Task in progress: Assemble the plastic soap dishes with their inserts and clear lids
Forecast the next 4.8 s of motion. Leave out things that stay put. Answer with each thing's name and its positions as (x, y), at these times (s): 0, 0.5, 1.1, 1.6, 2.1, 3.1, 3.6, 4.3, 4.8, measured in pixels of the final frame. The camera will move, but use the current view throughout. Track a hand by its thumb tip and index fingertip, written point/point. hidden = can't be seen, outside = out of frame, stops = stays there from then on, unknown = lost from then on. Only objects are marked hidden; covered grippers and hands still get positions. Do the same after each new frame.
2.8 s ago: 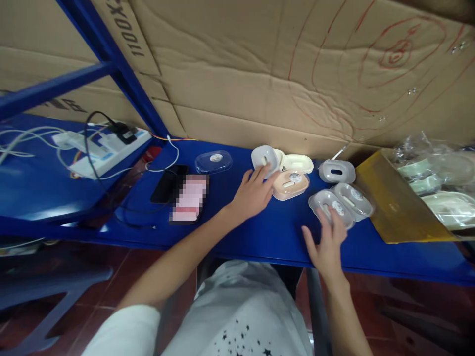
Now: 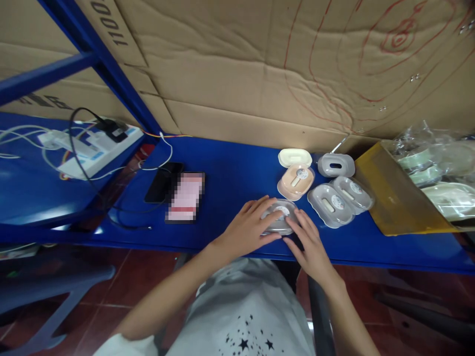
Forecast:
gray slotted soap dish insert: (279, 218) (281, 218) (309, 225) (287, 193) (245, 159) stops
gray slotted soap dish insert: (336, 165) (336, 165) (336, 165) (336, 165) (336, 165) (283, 172) (289, 189) (257, 223) (253, 219)
peach slotted soap dish insert: (295, 182) (295, 182) (302, 182) (243, 173) (216, 160) stops
cream soap dish base: (295, 158) (295, 158) (295, 158) (295, 158) (296, 159) (250, 219) (258, 226) (257, 226) (254, 222)
clear lid with sticker: (279, 214) (283, 215) (311, 224) (288, 192) (245, 155) stops
clear lid with sticker: (298, 179) (298, 179) (303, 178) (242, 169) (216, 155) stops
left hand: (280, 237)/(284, 216) (277, 236)/(287, 214) (298, 204)/(306, 186) (252, 190)/(247, 168) (252, 178)/(247, 160) (241, 232)/(245, 216) (254, 245)/(262, 224) (248, 243)/(254, 225) (245, 238)/(249, 221)
right hand: (288, 239)/(286, 218) (293, 235)/(290, 215) (308, 243)/(319, 230) (291, 218)/(296, 201) (294, 178)/(294, 162) (286, 179)/(284, 178) (296, 204)/(307, 183) (265, 244)/(257, 229) (262, 240)/(254, 227)

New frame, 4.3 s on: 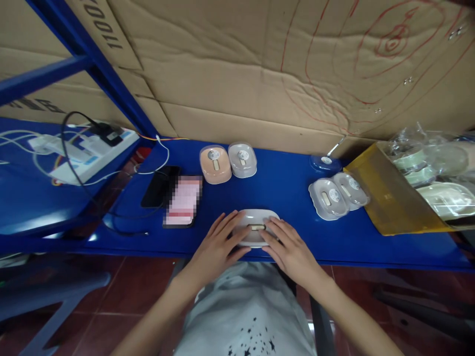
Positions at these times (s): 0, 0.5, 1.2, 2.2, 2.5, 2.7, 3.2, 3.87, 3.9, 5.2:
gray slotted soap dish insert: (257, 225) (253, 222) (252, 223) (253, 221) (251, 221) (254, 220) (246, 219) (256, 212) (256, 213) (281, 169)
cream soap dish base: (257, 228) (252, 225) (251, 223) (251, 220) hidden hidden hidden hidden hidden hidden
clear lid with sticker: (326, 163) (326, 163) (323, 162) (277, 207) (253, 217) (255, 217) (247, 216) (256, 210) (257, 210) (282, 167)
left hand: (248, 246)/(253, 228) (245, 241)/(248, 223) (242, 241)/(254, 230) (239, 240)/(249, 223) (244, 244)/(252, 225) (248, 245)/(254, 230) (243, 237)/(243, 225) (247, 229)/(256, 217) (247, 229)/(255, 217) (237, 174)/(234, 158)
right hand: (265, 247)/(256, 231) (261, 243)/(253, 229) (304, 165)/(311, 157) (280, 226)/(278, 206) (266, 240)/(252, 230) (277, 236)/(263, 224) (274, 235)/(257, 227) (275, 230)/(268, 216) (275, 230)/(267, 216) (282, 174)/(290, 166)

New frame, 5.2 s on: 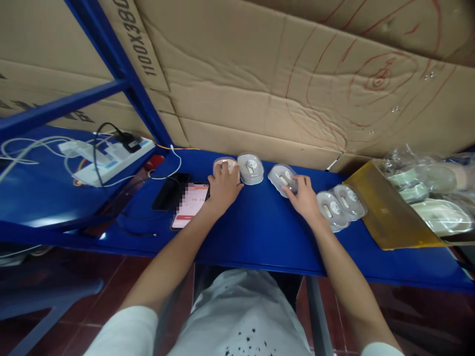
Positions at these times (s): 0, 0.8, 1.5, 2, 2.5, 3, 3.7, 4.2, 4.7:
gray slotted soap dish insert: (250, 169) (250, 169) (250, 169) (250, 169) (250, 169) (250, 169) (275, 169) (294, 155) (294, 155)
gray slotted soap dish insert: (283, 180) (286, 184) (276, 192) (280, 188) (307, 170) (324, 173) stops
gray slotted soap dish insert: (332, 211) (332, 211) (332, 211) (332, 211) (332, 211) (332, 211) (332, 211) (332, 211) (316, 211)
peach slotted soap dish insert: (225, 168) (253, 189) (253, 186) (252, 179) (245, 171) (247, 168) (224, 171) stops
cream soap dish base: hidden hidden hidden (276, 202) (275, 225) (275, 225) (275, 225) (282, 215) (281, 212)
cream soap dish base: hidden hidden hidden (259, 198) (259, 193) (259, 193) (246, 193) (235, 200) (235, 199)
clear lid with sticker: (251, 166) (251, 166) (251, 166) (251, 166) (251, 166) (286, 169) (284, 168) hidden hidden
clear lid with sticker: (284, 178) (293, 176) (307, 181) stops
clear lid with sticker: (225, 165) (241, 173) (225, 168) (225, 168) (225, 168) (225, 168) (225, 168) (225, 168) hidden
clear lid with sticker: (333, 209) (333, 209) (333, 209) (333, 209) (333, 209) (333, 209) (333, 209) (333, 209) (317, 208)
left hand: (242, 183)/(239, 168) (248, 172)/(253, 167) (262, 204)/(260, 193) (259, 191)/(258, 181) (253, 186)/(254, 177) (253, 190)/(257, 180) (271, 210)/(272, 198) (275, 210)/(277, 203) (276, 213)/(274, 204)
right hand: (284, 185)/(291, 178) (303, 179)/(303, 175) (270, 207)/(274, 191) (283, 191)/(281, 188) (291, 173)/(291, 164) (284, 167)/(284, 162) (267, 177)/(267, 173) (300, 164)/(295, 160) (311, 205)/(313, 194)

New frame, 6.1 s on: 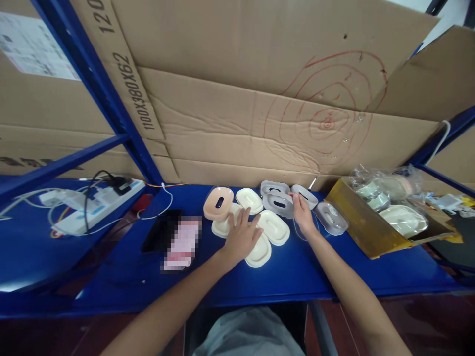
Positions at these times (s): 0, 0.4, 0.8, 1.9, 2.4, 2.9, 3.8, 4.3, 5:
gray slotted soap dish insert: (306, 196) (306, 196) (306, 196) (306, 196) (306, 196) (295, 191) (304, 192) stops
gray slotted soap dish insert: (332, 219) (325, 216) hidden (319, 219) (313, 206) (318, 209) stops
cream soap dish base: (224, 223) (224, 223) (224, 223) (224, 223) (224, 223) (224, 223) (224, 223) (224, 223) (244, 232)
left hand: (261, 228)/(260, 216) (270, 239)/(270, 234) (268, 239)/(269, 233) (269, 242)/(269, 234) (270, 242)/(269, 235) (270, 243)/(269, 235) (258, 225)/(260, 224) (243, 265)/(249, 247) (231, 252)/(229, 248)
right hand: (295, 195)/(285, 193) (318, 205)/(320, 202) unknown

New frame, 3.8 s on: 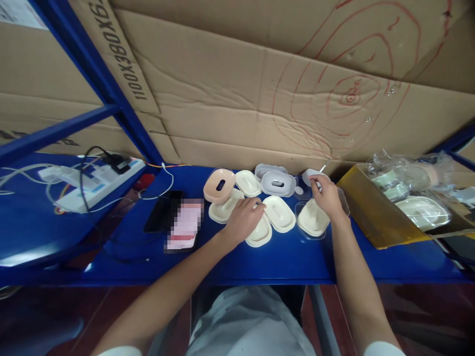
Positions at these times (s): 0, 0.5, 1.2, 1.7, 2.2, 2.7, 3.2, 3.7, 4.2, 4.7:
gray slotted soap dish insert: (342, 201) (342, 201) (342, 201) (342, 201) (342, 201) (342, 201) (342, 201) (338, 206) (286, 232) (265, 243)
cream soap dish base: (258, 231) (267, 238) (264, 243) (268, 245) (268, 246) (266, 245) (264, 242) (265, 241) (259, 249) (263, 250)
cream soap dish base: (224, 207) (224, 207) (247, 217) (233, 216) stops
cream soap dish base: (313, 218) (313, 218) (313, 218) (318, 213) (317, 214) (322, 192) (327, 213) (319, 215) stops
left hand: (262, 211)/(265, 210) (245, 250)/(253, 233) (234, 237)/(232, 233) (252, 253)/(255, 241) (259, 265)/(261, 260) (258, 265)/(259, 262) (254, 260)/(258, 258) (254, 261)/(259, 259) (255, 265)/(256, 256) (258, 269)/(257, 246)
right hand: (312, 182)/(307, 180) (286, 256)/(273, 246) (281, 257)/(273, 245) (297, 247)/(295, 232) (307, 227)/(313, 224) (315, 202)/(314, 201) (335, 225)/(334, 211) (348, 226)/(345, 219) (315, 234)/(306, 231) (271, 273)/(265, 248)

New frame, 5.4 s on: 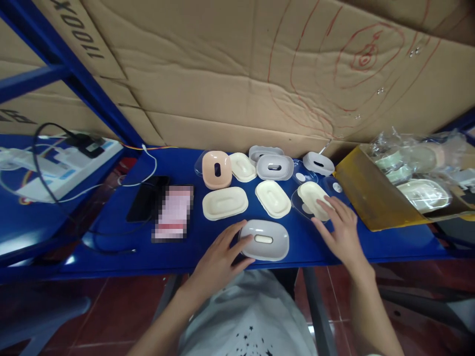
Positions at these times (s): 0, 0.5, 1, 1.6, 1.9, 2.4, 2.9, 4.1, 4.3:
gray slotted soap dish insert: (264, 240) (263, 240) (261, 243) (257, 243) (259, 241) (264, 242) (265, 239) (309, 214) (309, 214)
peach slotted soap dish insert: (217, 169) (217, 169) (217, 169) (217, 169) (217, 169) (217, 169) (217, 169) (234, 181) (249, 215)
cream soap dish base: (225, 203) (225, 203) (225, 203) (225, 203) (225, 203) (225, 203) (225, 203) (243, 219) (255, 227)
cream soap dish base: (315, 200) (325, 185) stops
clear lid with sticker: (303, 206) (309, 206) (270, 240) (258, 239) (260, 239) (265, 239) (266, 237) (311, 210) (311, 210)
left hand: (251, 256)/(253, 239) (252, 257)/(252, 240) (256, 263)/(251, 226) (253, 261)/(251, 225) (253, 260)/(251, 227) (255, 259)/(253, 225) (253, 255)/(254, 225) (232, 198)/(235, 194) (233, 230)/(240, 227)
right hand: (310, 223)/(309, 206) (316, 209)/(318, 199) (295, 218)/(285, 216) (268, 262)/(254, 245) (264, 264)/(254, 246) (268, 261)/(266, 239) (270, 260)/(265, 240) (264, 243)/(260, 220) (266, 238)/(265, 215)

